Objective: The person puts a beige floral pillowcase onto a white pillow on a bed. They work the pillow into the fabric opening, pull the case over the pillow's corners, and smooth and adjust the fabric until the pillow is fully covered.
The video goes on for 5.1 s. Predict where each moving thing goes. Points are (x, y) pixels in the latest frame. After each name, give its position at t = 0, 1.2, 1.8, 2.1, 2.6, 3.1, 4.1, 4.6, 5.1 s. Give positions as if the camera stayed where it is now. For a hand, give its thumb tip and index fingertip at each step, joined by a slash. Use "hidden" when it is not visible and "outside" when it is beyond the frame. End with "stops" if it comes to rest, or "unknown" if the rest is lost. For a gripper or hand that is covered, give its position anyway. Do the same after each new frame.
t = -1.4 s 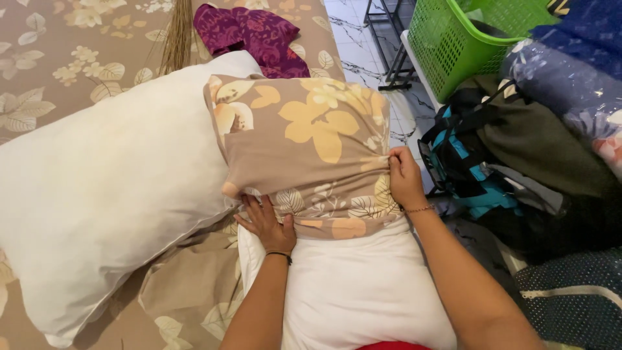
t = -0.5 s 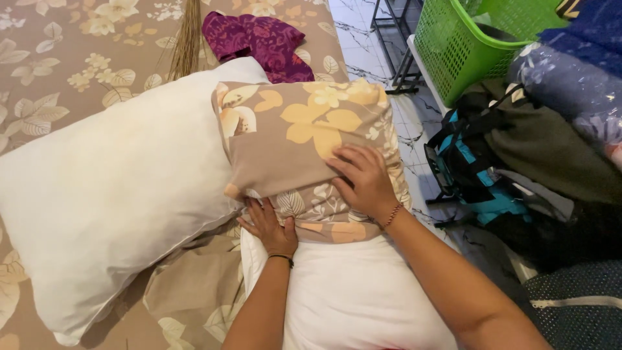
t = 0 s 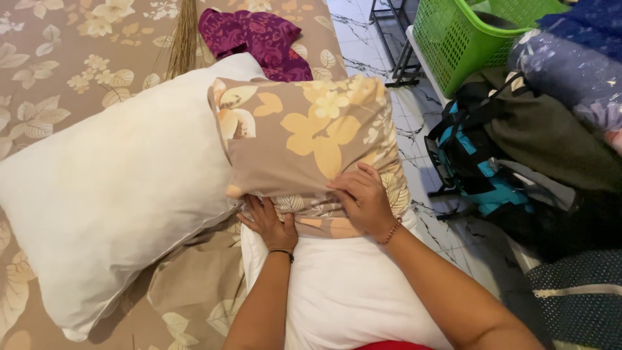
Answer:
beige floral pillowcase: (309, 156) (317, 147) (312, 155) (307, 153) (309, 155) (301, 165) (307, 163) (325, 173) (348, 153)
white pillow: (350, 287) (329, 294) (331, 303) (332, 300) (346, 307) (351, 314) (365, 303) (363, 307) (437, 303)
left hand: (292, 212)/(262, 191) (245, 164)/(243, 158) (254, 226)/(254, 225) (253, 239)/(254, 236) (317, 230)/(315, 223) (338, 276)/(325, 277) (330, 267)/(325, 265) (329, 268)/(323, 267) (351, 275)/(332, 281)
right hand: (336, 191)/(332, 187) (338, 265)/(335, 227) (339, 268)/(336, 230) (341, 271)/(338, 233) (342, 271)/(341, 232) (367, 245)/(360, 221) (403, 224)/(403, 219) (419, 248)/(420, 231) (523, 294)/(504, 264)

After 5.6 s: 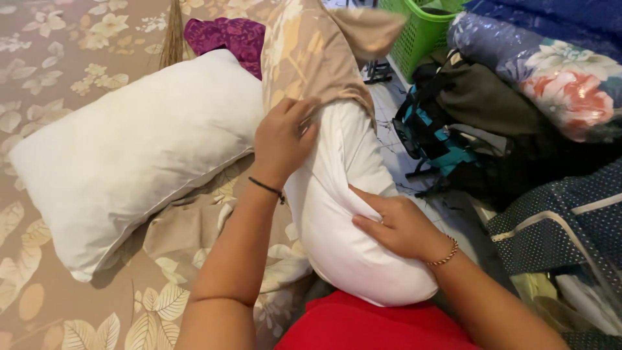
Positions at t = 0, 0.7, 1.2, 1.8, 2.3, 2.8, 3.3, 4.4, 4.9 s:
beige floral pillowcase: (313, 53) (296, 76) (287, 96) (275, 94) (279, 108) (278, 68) (307, 116) (314, 125) (275, 126)
white pillow: (345, 199) (348, 204) (356, 231) (354, 241) (378, 258) (329, 250) (345, 233) (357, 239) (342, 254)
left hand: (314, 120)/(314, 96) (299, 148)/(302, 138) (298, 180)/(301, 177) (289, 193)/(291, 190) (322, 211)/(323, 206) (233, 177)/(236, 174) (255, 185)/(254, 183) (329, 205)/(331, 199) (274, 209)/(280, 199)
right hand: (356, 224)/(350, 190) (334, 225)/(317, 184) (353, 132)/(350, 132) (353, 142)/(347, 140) (359, 142)/(354, 137) (360, 124)/(354, 120) (331, 169)/(326, 167) (389, 150)/(388, 140) (389, 187)/(374, 160)

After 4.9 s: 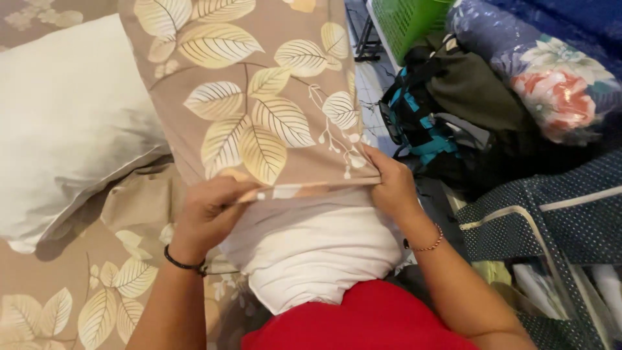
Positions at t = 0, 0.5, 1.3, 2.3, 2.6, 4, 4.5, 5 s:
beige floral pillowcase: (253, 97) (256, 117) (254, 111) (247, 109) (247, 107) (250, 109) (246, 107) (253, 107)
white pillow: (316, 243) (314, 239) (305, 196) (300, 193) (293, 199) (306, 202) (307, 213) (311, 218)
left hand: (246, 190)/(253, 180) (282, 149)/(268, 111) (293, 165)/(290, 144) (295, 161)/(293, 141) (292, 164)/(289, 147) (291, 162)/(289, 142) (291, 162)/(289, 141) (289, 165)/(281, 144)
right hand: (372, 175)/(359, 145) (361, 179)/(342, 150) (292, 76)/(289, 70) (289, 93)/(287, 82) (250, 102)/(243, 92) (325, 93)/(323, 89) (314, 107)/(315, 105) (327, 132)/(329, 135)

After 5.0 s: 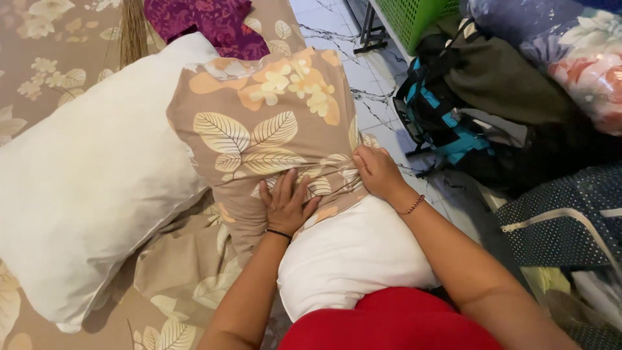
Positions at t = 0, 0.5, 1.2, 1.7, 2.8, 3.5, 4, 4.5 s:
beige floral pillowcase: (270, 141) (278, 142) (283, 140) (295, 152) (295, 158) (248, 112) (250, 155) (243, 166)
white pillow: (352, 253) (351, 259) (354, 263) (362, 289) (401, 241) (397, 217) (417, 237) (417, 232)
left hand: (317, 195)/(306, 175) (291, 185)/(292, 179) (300, 224)/(295, 214) (325, 245)/(315, 234) (336, 254)/(322, 241) (299, 209)/(288, 180) (342, 219)/(340, 201) (364, 234)/(357, 230)
right hand: (355, 156)/(357, 158) (361, 164)/(363, 167) (364, 194)/(361, 184) (360, 243)/(378, 232) (443, 193)/(431, 184) (362, 285)/(344, 253) (353, 288)/(340, 266) (339, 300)/(329, 286)

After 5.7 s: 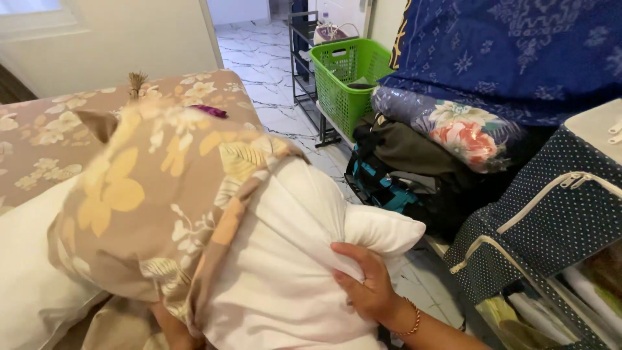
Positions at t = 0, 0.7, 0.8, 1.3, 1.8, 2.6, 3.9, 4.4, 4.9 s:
beige floral pillowcase: (165, 199) (230, 203) (229, 203) (221, 194) (225, 206) (219, 209) (228, 216) (231, 210) (224, 205)
white pillow: (296, 258) (287, 300) (285, 296) (281, 286) (271, 308) (291, 262) (289, 281) (289, 281) (280, 283)
left hand: (74, 311)/(19, 309) (235, 279)/(223, 258) (223, 278)/(216, 260) (210, 273)/(209, 264) (242, 221)/(230, 195) (255, 232)/(250, 217) (257, 234)/(252, 218) (257, 234)/(252, 219) (255, 229)/(250, 211)
right hand: (335, 274)/(334, 248) (319, 289)/(315, 269) (320, 265)/(318, 249) (302, 233)/(298, 225) (292, 291)/(295, 285) (243, 167)/(240, 160) (277, 169)/(277, 171) (299, 203)/(299, 207) (258, 183)/(256, 171)

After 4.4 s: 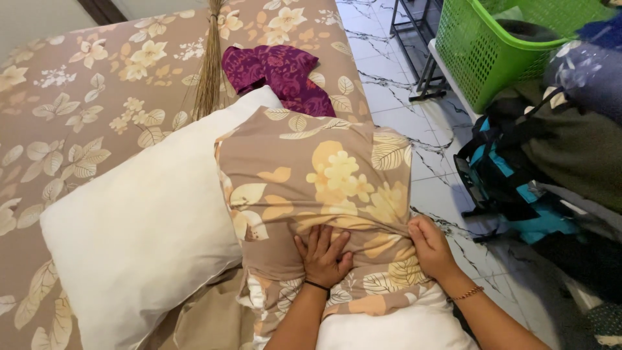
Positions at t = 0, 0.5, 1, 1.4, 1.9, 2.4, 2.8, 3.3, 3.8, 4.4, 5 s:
beige floral pillowcase: (321, 214) (317, 216) (319, 215) (322, 228) (325, 227) (324, 224) (321, 222) (319, 225) (315, 226) (318, 227) (310, 220)
white pillow: (389, 329) (384, 343) (381, 348) outside outside outside outside outside outside outside outside
left hand: (350, 251)/(347, 232) (349, 245)/(346, 222) (351, 242)/(347, 219) (297, 216)/(296, 195) (258, 194)/(256, 195) (250, 204)/(248, 196) (241, 169)/(235, 169) (232, 199)/(231, 210) (250, 223)/(241, 217) (282, 252)/(279, 250) (298, 256)/(286, 242)
right hand: (411, 223)/(410, 227) (368, 199)/(366, 183) (362, 238)/(362, 217) (358, 256)/(359, 222) (360, 255)/(360, 221) (359, 255)/(361, 221) (359, 255)/(360, 222) (360, 255)/(362, 221) (364, 257)/(364, 224) (366, 258)/(366, 226) (358, 233)/(358, 226)

